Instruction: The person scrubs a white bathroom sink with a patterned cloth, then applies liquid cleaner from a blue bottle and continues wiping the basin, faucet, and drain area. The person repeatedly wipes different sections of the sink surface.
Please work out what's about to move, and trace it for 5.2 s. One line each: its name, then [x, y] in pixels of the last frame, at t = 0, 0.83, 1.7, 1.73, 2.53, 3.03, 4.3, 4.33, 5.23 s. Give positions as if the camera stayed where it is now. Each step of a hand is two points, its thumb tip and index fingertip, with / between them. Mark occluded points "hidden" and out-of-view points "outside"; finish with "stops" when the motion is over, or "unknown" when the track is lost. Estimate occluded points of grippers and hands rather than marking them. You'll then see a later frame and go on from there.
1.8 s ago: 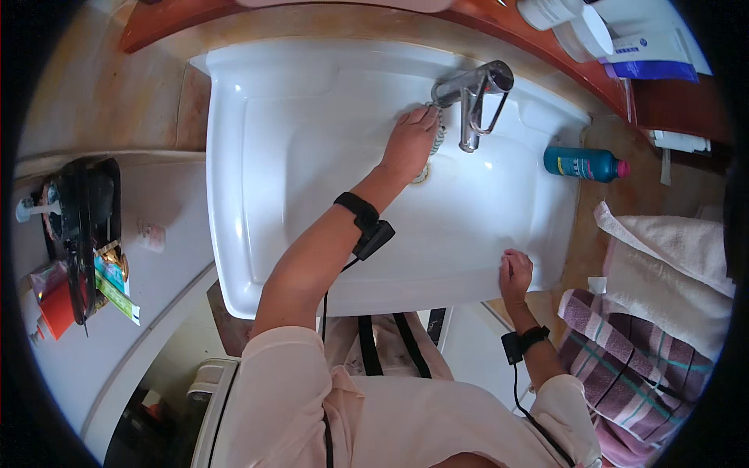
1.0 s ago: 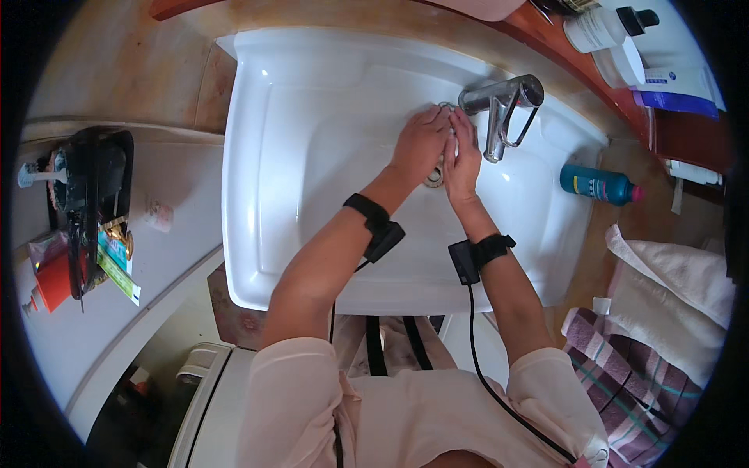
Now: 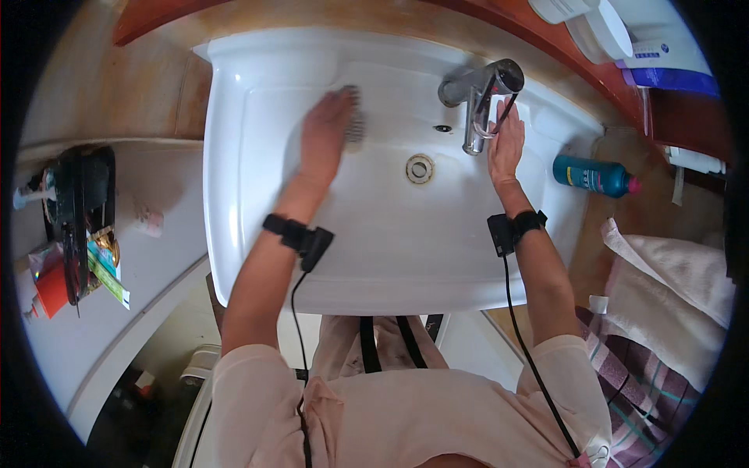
grey-and-white zigzag cleaning cloth: [352, 118] [421, 105] [433, 118] [437, 117] [446, 179] [420, 129] [429, 138] [431, 138] [418, 145]
left hand: [351, 121]/[357, 102] [416, 110]/[423, 92] [424, 124]/[432, 106] [427, 120]/[433, 102] [425, 167]/[431, 157] [314, 154]/[318, 148] stops

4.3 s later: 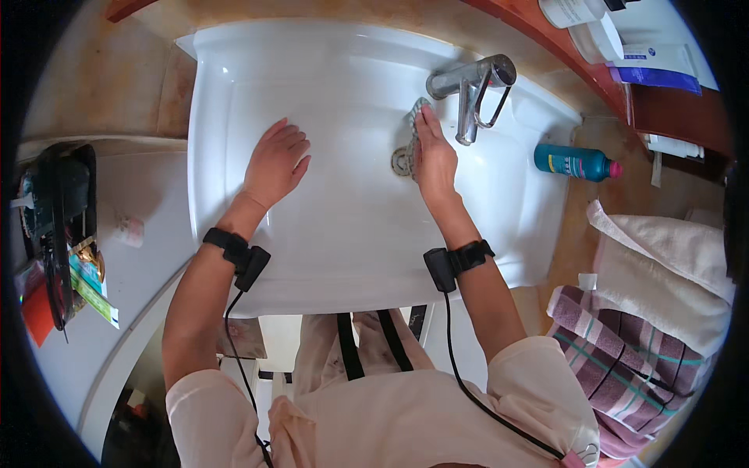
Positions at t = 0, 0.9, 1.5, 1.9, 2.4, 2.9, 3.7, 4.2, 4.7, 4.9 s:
grey-and-white zigzag cleaning cloth: [417, 131] [404, 138] [411, 123] [413, 125] [355, 132] [349, 112] [346, 138] [385, 142] [401, 142] [397, 138]
right hand: [424, 142]/[418, 116] [417, 139]/[412, 110] [421, 116]/[416, 88] [421, 117]/[415, 89] [361, 130]/[358, 100] [350, 120]/[336, 93] [358, 124]/[367, 125] [408, 125]/[414, 128] [425, 126]/[427, 128] [420, 124]/[422, 126]

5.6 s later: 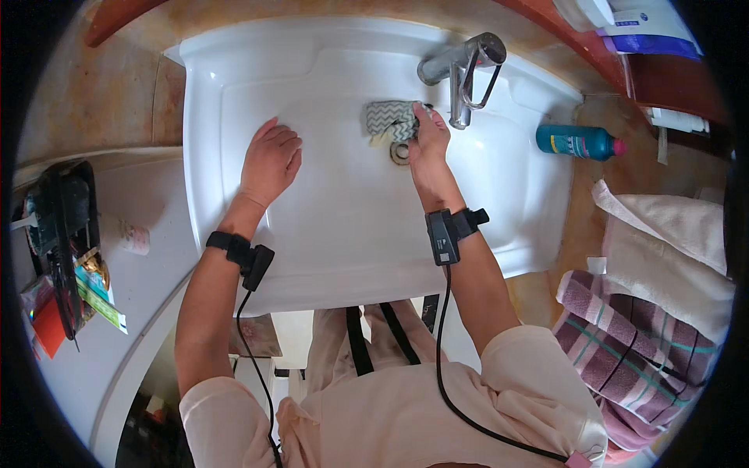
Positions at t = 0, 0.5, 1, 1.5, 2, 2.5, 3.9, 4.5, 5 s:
grey-and-white zigzag cleaning cloth: [391, 121] [387, 131] [434, 135] [403, 131] [398, 134] [382, 154] [371, 170] [414, 184] [403, 154]
left hand: [295, 150]/[298, 144] [295, 151]/[299, 144] [297, 150]/[300, 143] [295, 148]/[298, 145] [295, 148]/[297, 144] [301, 145]/[303, 142] [359, 221]/[352, 183] [417, 221]/[410, 182] [406, 182]/[400, 151]
right hand: [415, 105]/[418, 105] [409, 115]/[416, 116] [442, 122]/[447, 125] [386, 154]/[379, 143] [385, 162]/[375, 143] [370, 186]/[356, 173] [359, 190]/[350, 170] [420, 208]/[413, 180] [406, 178]/[403, 151]

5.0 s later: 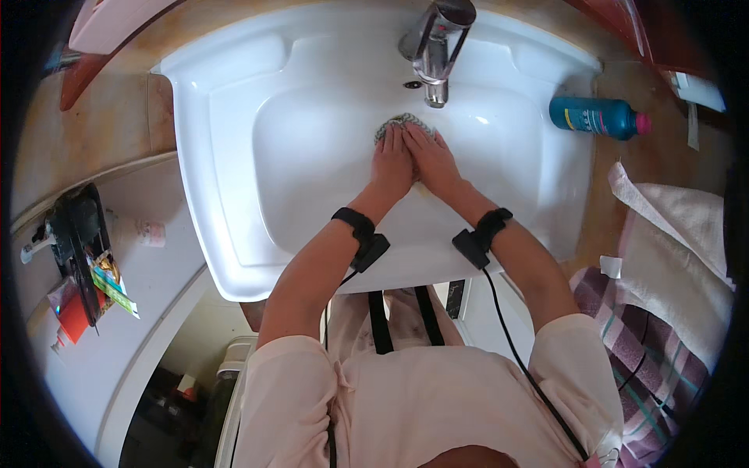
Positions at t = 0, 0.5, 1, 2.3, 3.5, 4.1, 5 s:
grey-and-white zigzag cleaning cloth: [406, 135] [418, 166] [418, 144] [433, 168] [460, 153] [449, 137] [448, 137]
left hand: [412, 163]/[404, 131] [411, 216]/[400, 172] [352, 167]/[352, 129] [367, 179]/[357, 128] [388, 171]/[392, 140] unknown
right hand: [411, 159]/[405, 132] [419, 174]/[407, 153] [408, 158]/[388, 142] [421, 170]/[414, 148] [439, 161]/[442, 138] [433, 148]/[420, 136] [428, 142]/[416, 122]

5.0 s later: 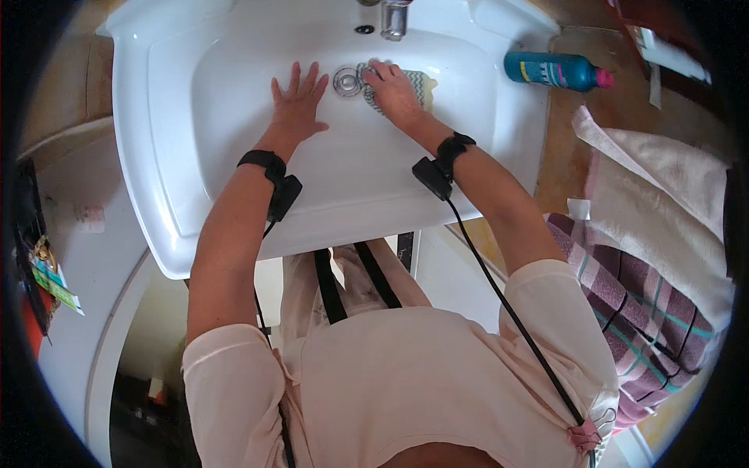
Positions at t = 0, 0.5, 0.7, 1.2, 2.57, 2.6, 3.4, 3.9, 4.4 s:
grey-and-white zigzag cleaning cloth: [397, 89] [405, 81] [390, 101] [400, 87] [383, 80] [383, 81] [388, 87] [391, 88] [395, 87]
right hand: [376, 94]/[364, 74] [372, 90]/[364, 85] [370, 110]/[353, 100] [369, 90]/[366, 82] [346, 77]/[347, 68] [347, 76]/[349, 66] [355, 72]/[359, 62] [360, 71]/[366, 67] [390, 79]/[391, 72]

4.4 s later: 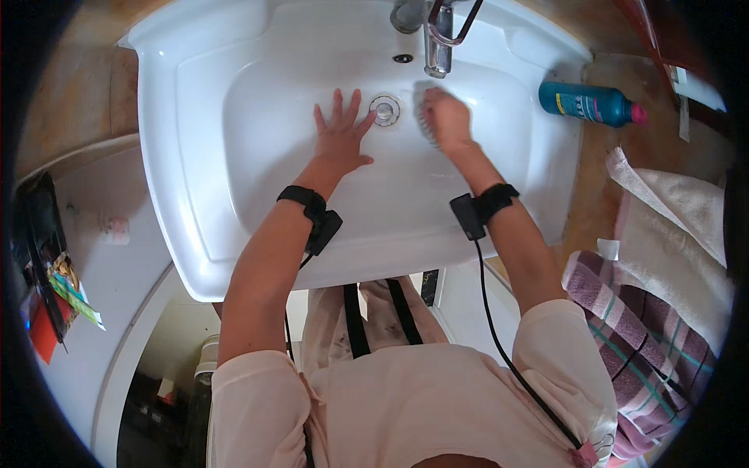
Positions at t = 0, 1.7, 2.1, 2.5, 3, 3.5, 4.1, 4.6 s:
grey-and-white zigzag cleaning cloth: [431, 117] [445, 145] [450, 154] [457, 152] [464, 137] [457, 125] [465, 154] [480, 129]
left hand: [368, 162]/[373, 113] [370, 166]/[374, 111] [377, 166]/[381, 109] [380, 162]/[386, 108] [371, 127]/[362, 98] [312, 171]/[337, 112] unknown
right hand: [425, 108]/[426, 101] [407, 152]/[404, 127] [415, 170]/[420, 139] [426, 168]/[429, 138] [431, 150]/[434, 126] [427, 136]/[432, 112] [428, 164]/[439, 137] [461, 136]/[465, 119]

